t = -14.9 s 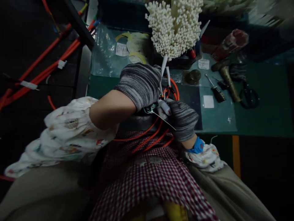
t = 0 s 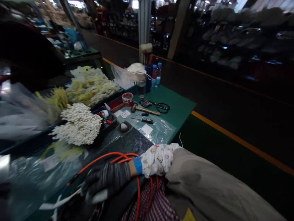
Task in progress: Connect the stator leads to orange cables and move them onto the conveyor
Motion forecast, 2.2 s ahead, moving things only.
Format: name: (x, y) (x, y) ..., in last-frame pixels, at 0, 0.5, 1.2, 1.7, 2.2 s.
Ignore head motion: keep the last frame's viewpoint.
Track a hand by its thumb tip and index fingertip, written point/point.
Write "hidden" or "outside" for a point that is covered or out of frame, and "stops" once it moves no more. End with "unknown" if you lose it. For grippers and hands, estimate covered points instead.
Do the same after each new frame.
ring stator with orange cables: (78, 207) (87, 210) (97, 200) (96, 198) (101, 193)
right hand: (88, 194)/(87, 199) (95, 201)/(95, 197) (104, 185)/(99, 194) (104, 182)/(100, 193) (105, 168)/(101, 174)

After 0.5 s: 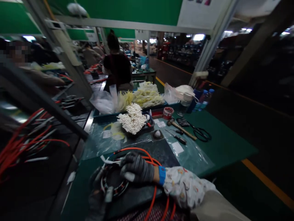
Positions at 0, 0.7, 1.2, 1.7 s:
ring stator with orange cables: (114, 180) (121, 178) (122, 177) (125, 176)
right hand: (121, 178)/(121, 176) (130, 171)/(125, 175) (131, 168)/(127, 174) (134, 158)/(130, 161)

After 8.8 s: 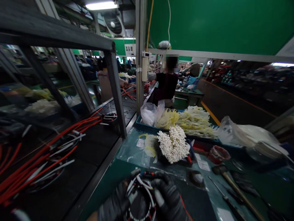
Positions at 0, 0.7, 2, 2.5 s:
ring stator with orange cables: (141, 203) (140, 208) stops
left hand: (139, 194)/(145, 171) (138, 182)/(145, 176) stops

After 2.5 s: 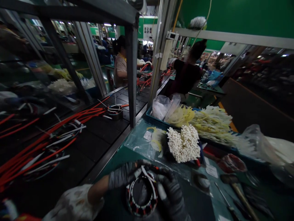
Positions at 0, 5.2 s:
ring stator with orange cables: (142, 195) (139, 215)
left hand: (141, 170)/(149, 166) outside/(140, 187)
right hand: (158, 184)/(155, 175) outside

